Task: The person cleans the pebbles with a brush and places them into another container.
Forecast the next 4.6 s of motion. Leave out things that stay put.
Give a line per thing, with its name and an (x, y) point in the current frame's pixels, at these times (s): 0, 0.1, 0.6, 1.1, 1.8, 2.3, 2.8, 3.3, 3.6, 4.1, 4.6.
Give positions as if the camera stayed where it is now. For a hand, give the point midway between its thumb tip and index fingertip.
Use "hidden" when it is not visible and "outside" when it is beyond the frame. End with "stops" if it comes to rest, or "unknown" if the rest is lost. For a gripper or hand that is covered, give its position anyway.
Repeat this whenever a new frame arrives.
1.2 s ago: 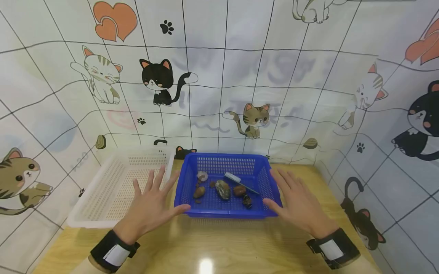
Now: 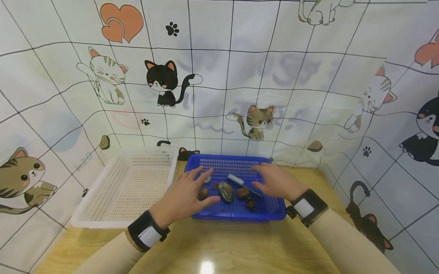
left hand: (218, 184) (220, 184) (230, 185) (235, 184) (236, 184) (236, 180) (241, 177) (245, 177) (245, 177) (237, 175) (234, 172)
right hand: (254, 177) (253, 177) (246, 177) (247, 180) (250, 190) (252, 190) (254, 191) (253, 188) (254, 187) (254, 181) (256, 175)

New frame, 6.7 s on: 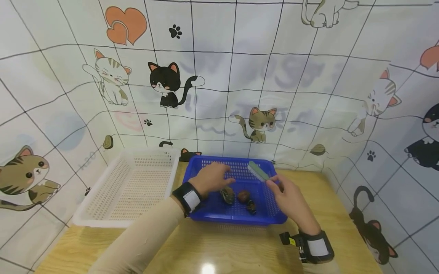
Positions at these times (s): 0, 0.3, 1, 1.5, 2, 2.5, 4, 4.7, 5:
green brush with white bristles: (261, 174) (260, 174) (261, 174) (261, 174) (263, 174) (264, 173) (259, 171) (245, 176) (242, 177)
large mottled gray-green pebble: (227, 196) (227, 196) (227, 196) (230, 196) hidden hidden (225, 179) (217, 176) (216, 175)
left hand: (236, 177) (236, 179) (234, 188) (232, 200) (233, 203) (234, 202) (232, 180) (224, 174) (223, 175)
right hand: (271, 183) (270, 184) (270, 184) (271, 184) (273, 183) (274, 182) (268, 183) (254, 188) (250, 188)

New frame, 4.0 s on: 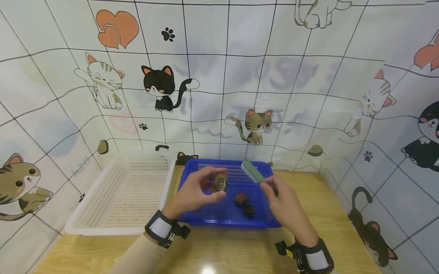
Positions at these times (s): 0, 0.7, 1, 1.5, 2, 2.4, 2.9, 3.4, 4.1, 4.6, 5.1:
green brush with white bristles: (255, 174) (241, 179) (238, 181) (236, 180) (234, 182) (235, 181) (233, 184) (229, 187) (228, 185) (230, 176) (226, 178)
left hand: (228, 183) (220, 178) (219, 178) (220, 179) (223, 180) (223, 179) (220, 178) (221, 179) (220, 178) (224, 173) (224, 174)
right hand: (265, 185) (250, 191) (246, 192) (244, 192) (241, 193) (242, 191) (240, 192) (235, 189) (235, 188) (238, 177) (235, 180)

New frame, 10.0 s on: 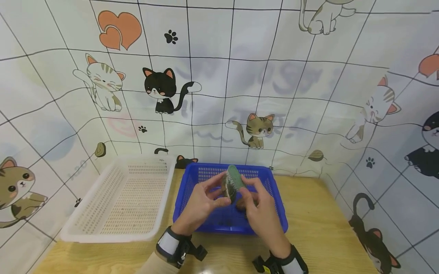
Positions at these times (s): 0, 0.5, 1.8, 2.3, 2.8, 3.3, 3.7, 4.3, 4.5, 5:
green brush with white bristles: (235, 180) (229, 185) (234, 181) (235, 181) (227, 186) (235, 182) (233, 183) (237, 181) (235, 181) (226, 185)
large mottled gray-green pebble: (228, 189) (218, 180) (228, 188) (224, 183) (215, 177) (226, 190) (221, 184) (228, 190) (223, 185) (212, 174)
left hand: (232, 185) (225, 180) (231, 183) (228, 179) (222, 176) (230, 186) (226, 180) (232, 186) (227, 181) (216, 171)
right hand: (243, 184) (236, 189) (242, 184) (243, 184) (234, 189) (242, 184) (241, 186) (245, 183) (243, 184) (233, 190)

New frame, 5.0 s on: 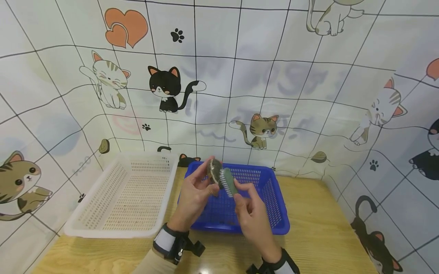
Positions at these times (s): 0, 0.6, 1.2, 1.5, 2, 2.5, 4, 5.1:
green brush with white bristles: (229, 184) (235, 181) (233, 182) (233, 182) (238, 180) (244, 179) (238, 183) (235, 185)
large mottled gray-green pebble: (215, 173) (229, 188) (221, 179) (220, 176) (220, 179) stops
left hand: (220, 170) (233, 183) (225, 175) (224, 173) (226, 176) (227, 179) (224, 180) (224, 177)
right hand: (236, 189) (244, 184) (242, 187) (242, 185) (247, 183) (252, 181) (245, 185) (243, 187)

